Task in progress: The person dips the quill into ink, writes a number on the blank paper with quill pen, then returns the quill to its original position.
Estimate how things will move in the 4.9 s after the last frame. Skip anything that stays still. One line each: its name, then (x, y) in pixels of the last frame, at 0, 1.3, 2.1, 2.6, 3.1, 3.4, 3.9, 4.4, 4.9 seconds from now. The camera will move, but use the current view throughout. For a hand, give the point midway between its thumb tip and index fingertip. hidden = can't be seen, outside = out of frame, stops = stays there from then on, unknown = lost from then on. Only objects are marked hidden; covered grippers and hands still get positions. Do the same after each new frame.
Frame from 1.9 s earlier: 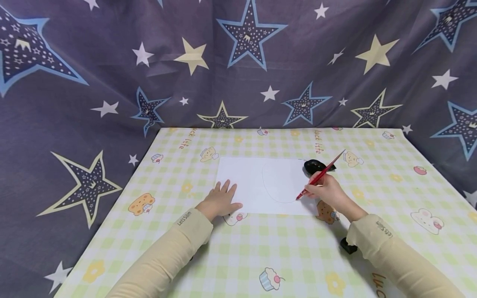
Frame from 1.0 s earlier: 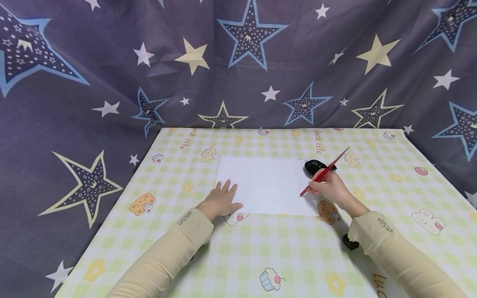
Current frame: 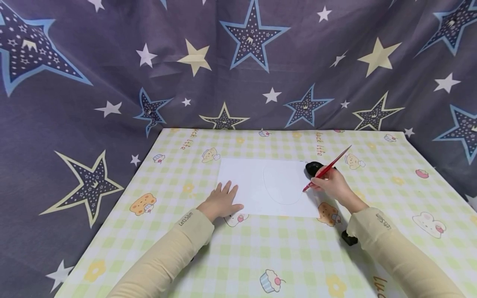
red quill pen: (326, 170) (324, 164) (320, 160) (318, 158) (315, 157) (313, 157) (310, 156) (307, 155) (303, 155)
right hand: (307, 179) (306, 172) (302, 169) (300, 167) (297, 166) (296, 166) (293, 166) (291, 165) (288, 165)

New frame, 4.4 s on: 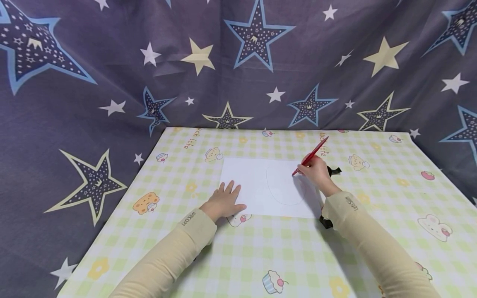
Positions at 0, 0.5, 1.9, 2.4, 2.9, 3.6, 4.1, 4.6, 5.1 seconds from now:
red quill pen: (311, 156) (307, 156) (298, 155) (296, 156) (294, 157) (290, 159) (288, 160) (286, 162) (285, 163)
right hand: (294, 165) (292, 165) (283, 165) (281, 166) (279, 168) (275, 169) (273, 171) (271, 173) (270, 174)

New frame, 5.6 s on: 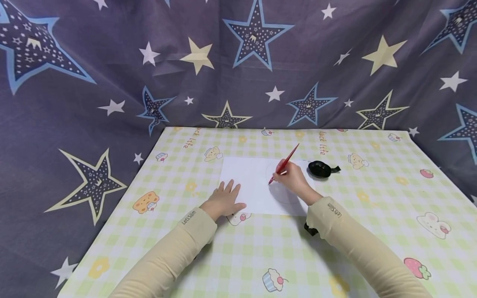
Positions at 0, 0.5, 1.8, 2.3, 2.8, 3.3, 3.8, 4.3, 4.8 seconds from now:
red quill pen: (284, 164) (283, 164) (332, 136) (348, 137) (359, 138) (369, 139) (376, 143) (379, 145) (377, 148)
right hand: (269, 174) (268, 175) (309, 143) (325, 142) (337, 142) (343, 145) (349, 149) (353, 152) (346, 152)

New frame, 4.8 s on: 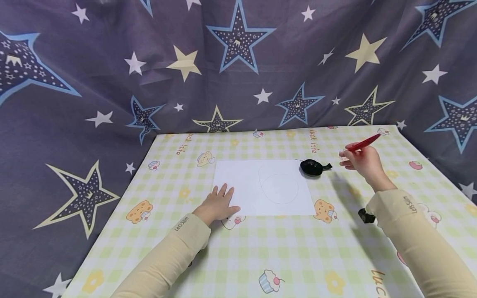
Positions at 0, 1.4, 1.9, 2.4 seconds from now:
red quill pen: (363, 144) (340, 173) (338, 184) (335, 191)
right hand: (334, 150) (330, 154) (323, 171) (319, 180)

